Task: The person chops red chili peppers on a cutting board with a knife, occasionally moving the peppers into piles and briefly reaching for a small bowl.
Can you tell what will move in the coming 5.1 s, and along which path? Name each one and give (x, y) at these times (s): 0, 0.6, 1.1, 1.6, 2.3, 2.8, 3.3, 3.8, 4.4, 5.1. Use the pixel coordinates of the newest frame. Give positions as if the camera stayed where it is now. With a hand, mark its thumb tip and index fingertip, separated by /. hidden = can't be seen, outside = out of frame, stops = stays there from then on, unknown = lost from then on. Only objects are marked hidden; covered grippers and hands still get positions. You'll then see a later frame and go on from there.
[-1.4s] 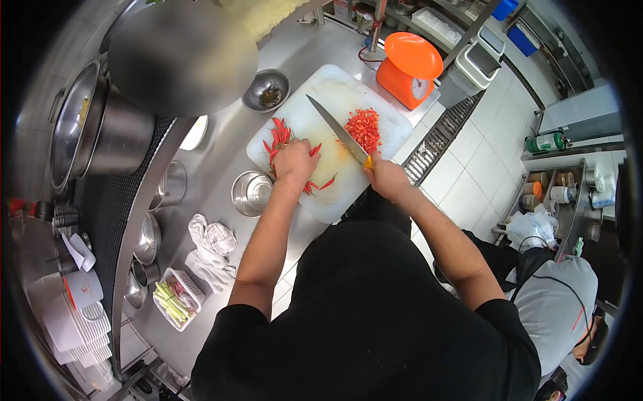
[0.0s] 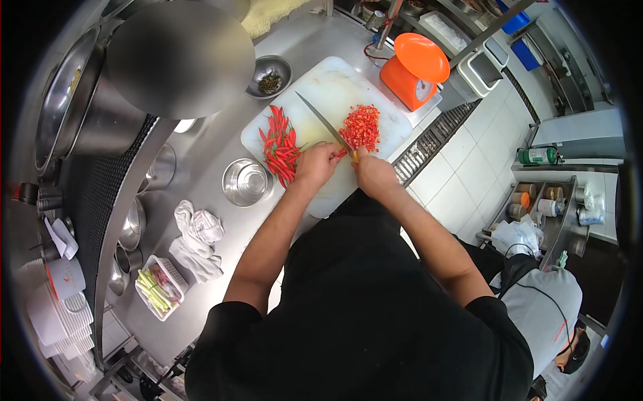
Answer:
kitchen knife with yellow handle: (333, 130) (332, 133) (330, 134) (327, 132) (329, 137) (323, 134) (320, 134) (323, 135) stops

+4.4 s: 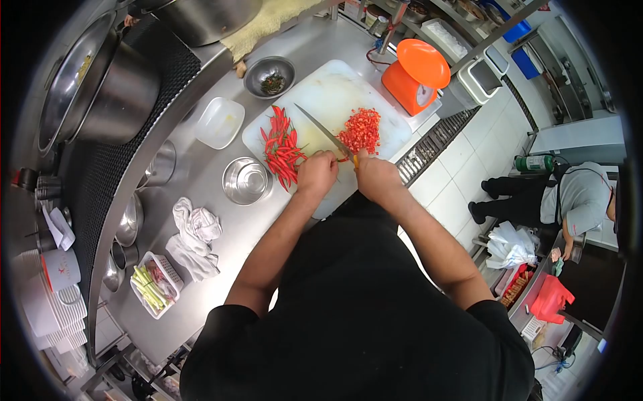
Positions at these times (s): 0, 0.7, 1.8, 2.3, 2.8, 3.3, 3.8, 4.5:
single red chili pepper: hidden hidden hidden hidden (323, 179) (323, 179) (327, 179) (332, 157)
left hand: (332, 164)/(331, 163) (336, 164)/(331, 164) (336, 165)/(331, 164) (336, 165)/(331, 165) (276, 81)/(271, 80) (318, 157)/(313, 152) (327, 182)/(322, 178) (325, 163)/(325, 160)

